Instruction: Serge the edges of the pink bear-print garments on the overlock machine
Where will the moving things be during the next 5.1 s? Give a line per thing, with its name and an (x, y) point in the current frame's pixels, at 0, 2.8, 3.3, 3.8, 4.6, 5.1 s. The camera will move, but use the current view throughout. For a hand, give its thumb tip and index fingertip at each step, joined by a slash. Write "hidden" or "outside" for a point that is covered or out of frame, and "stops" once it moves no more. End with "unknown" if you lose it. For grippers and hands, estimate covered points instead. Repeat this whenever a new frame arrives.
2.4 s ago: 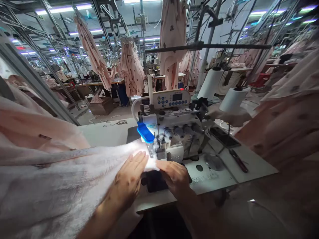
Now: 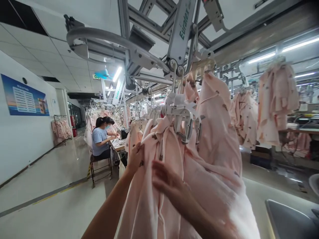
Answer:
pink bear-print garment: (152, 186) (177, 196) (174, 192) (196, 201) (228, 202) (231, 201)
left hand: (146, 144)/(147, 147) outside outside outside outside outside
right hand: (157, 181)/(156, 166) outside unknown

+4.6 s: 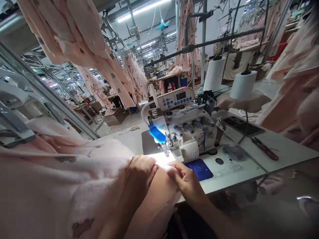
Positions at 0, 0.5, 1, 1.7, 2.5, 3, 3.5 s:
pink bear-print garment: (85, 189) (101, 174) (108, 166) (115, 170) (117, 180) (108, 187) (116, 179)
left hand: (156, 167)/(155, 168) (160, 153)/(157, 158) (160, 155)/(160, 159) (174, 185)/(179, 177) (186, 206)/(184, 191) (176, 193)/(179, 179) (157, 174)/(168, 156)
right hand: (168, 169)/(167, 175) (173, 163)/(174, 160) (179, 166)/(169, 158) (180, 176)/(178, 164) (188, 191)/(188, 201) (187, 186)/(183, 189) (177, 164)/(173, 162)

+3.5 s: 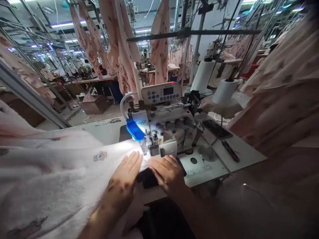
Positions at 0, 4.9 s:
pink bear-print garment: (70, 186) (54, 133)

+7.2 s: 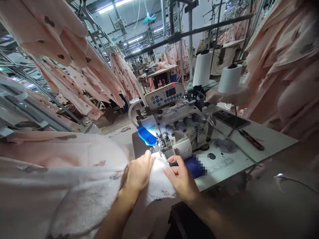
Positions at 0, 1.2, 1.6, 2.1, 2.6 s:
pink bear-print garment: (85, 199) (88, 197) (92, 200) (83, 197) (81, 196)
left hand: (152, 158)/(149, 163) (162, 194)/(171, 188) (169, 212)/(175, 199) (165, 190)/(165, 172) (157, 172)/(157, 155)
right hand: (165, 169)/(168, 164) (170, 184)/(169, 175) (176, 202)/(189, 217) (182, 189)/(177, 193) (178, 176)/(171, 179)

